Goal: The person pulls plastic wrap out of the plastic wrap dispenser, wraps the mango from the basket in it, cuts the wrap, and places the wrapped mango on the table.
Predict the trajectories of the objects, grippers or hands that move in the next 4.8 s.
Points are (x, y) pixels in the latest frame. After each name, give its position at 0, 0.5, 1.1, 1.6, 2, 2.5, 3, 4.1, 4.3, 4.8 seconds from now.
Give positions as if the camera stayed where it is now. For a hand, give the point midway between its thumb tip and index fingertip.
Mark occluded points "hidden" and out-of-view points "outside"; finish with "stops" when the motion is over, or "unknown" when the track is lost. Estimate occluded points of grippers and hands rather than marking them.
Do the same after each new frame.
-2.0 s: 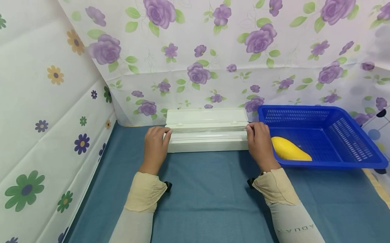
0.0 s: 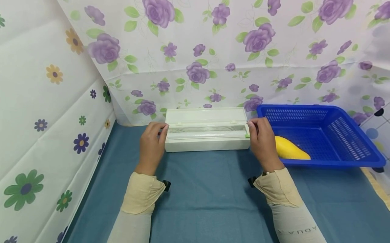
clear plastic wrap sheet: (208, 128) (208, 128) (207, 128) (208, 127) (208, 126) (208, 126) (209, 126) (210, 130) (210, 131) (210, 140)
left hand: (167, 126) (166, 126) (164, 125) (163, 124) (163, 123) (162, 123) (161, 123) (160, 127) (159, 131) (160, 148)
right hand: (246, 123) (247, 123) (248, 122) (249, 122) (251, 121) (252, 120) (254, 120) (259, 122) (259, 125) (259, 138)

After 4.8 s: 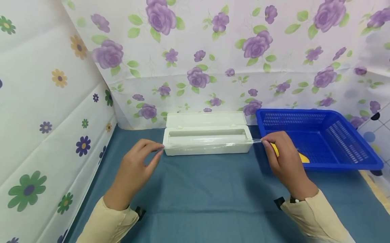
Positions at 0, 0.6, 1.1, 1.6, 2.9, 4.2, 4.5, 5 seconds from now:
yellow mango: (302, 158) (302, 158) (302, 158) (302, 158) (302, 158) (302, 158) (302, 158) (278, 148)
clear plastic wrap sheet: (211, 142) (210, 159) (210, 169) (210, 175) stops
left hand: (161, 150) (161, 170) (164, 186) (168, 193) (173, 192) (174, 185) stops
right hand: (259, 141) (257, 163) (254, 180) (248, 189) (244, 193) (275, 152) (280, 145) (274, 146)

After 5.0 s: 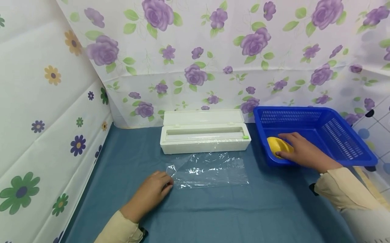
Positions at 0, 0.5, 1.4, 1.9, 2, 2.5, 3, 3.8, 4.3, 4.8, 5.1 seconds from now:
yellow mango: (281, 146) (280, 146) (280, 145) (280, 141) (280, 141) (283, 137) (280, 134) (266, 132) (255, 135) (238, 143) (230, 146)
right hand: (271, 144) (271, 144) (272, 143) (273, 139) (274, 138) (278, 130) (275, 128) (260, 129) (251, 132) (235, 141) (226, 145)

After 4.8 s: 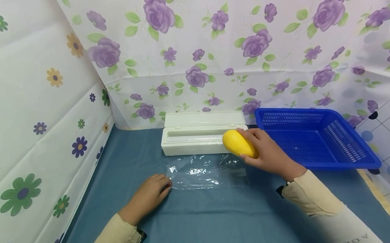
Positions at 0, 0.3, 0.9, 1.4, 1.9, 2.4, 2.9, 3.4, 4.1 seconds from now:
yellow mango: (239, 144) (231, 148) (214, 158) (209, 163) (206, 166) (207, 165) (209, 165) stops
clear plastic wrap sheet: (208, 172) (207, 172) (204, 175) (201, 176) (198, 177) (198, 177) (203, 178) stops
right hand: (236, 142) (227, 147) (212, 157) (206, 162) (204, 164) (205, 166) (218, 168) (236, 179) (241, 183)

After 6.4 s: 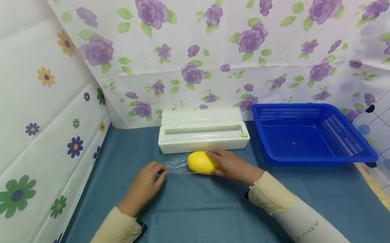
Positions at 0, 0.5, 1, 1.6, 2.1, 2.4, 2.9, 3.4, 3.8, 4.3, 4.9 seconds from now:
yellow mango: (205, 163) (205, 161) (205, 158) (205, 155) (206, 152) (208, 150) (211, 149) (211, 147) (209, 145) (208, 142) (209, 141)
clear plastic wrap sheet: (186, 165) (185, 164) (200, 159) (202, 155) (205, 152) (206, 150) (209, 149) (209, 147) (208, 145) (208, 142) (209, 141)
left hand: (165, 171) (173, 166) (201, 180) (201, 165) (201, 160) (203, 157) (205, 152) (206, 147) (203, 144) stops
right hand: (205, 161) (206, 159) (206, 154) (205, 150) (207, 145) (209, 141) (211, 155) (212, 150) (211, 146) (212, 141) (213, 140)

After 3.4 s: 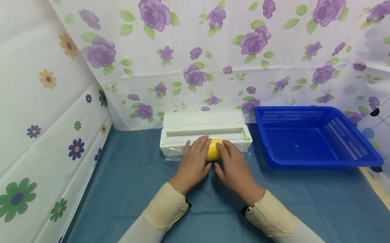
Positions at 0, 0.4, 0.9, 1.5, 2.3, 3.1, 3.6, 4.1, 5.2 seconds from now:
yellow mango: (213, 149) (211, 147) (210, 145) (211, 143) (212, 143) (211, 140) (211, 136) (212, 133) (210, 129)
clear plastic wrap sheet: (211, 150) (210, 148) (210, 145) (211, 143) (212, 143) (211, 140) (211, 136) (212, 133) (210, 129)
left hand: (208, 150) (205, 146) (204, 145) (204, 144) (201, 144) (199, 140) (198, 136) (197, 133) (201, 131)
right hand: (214, 152) (213, 149) (214, 144) (215, 142) (218, 142) (218, 138) (219, 134) (220, 132) (220, 128)

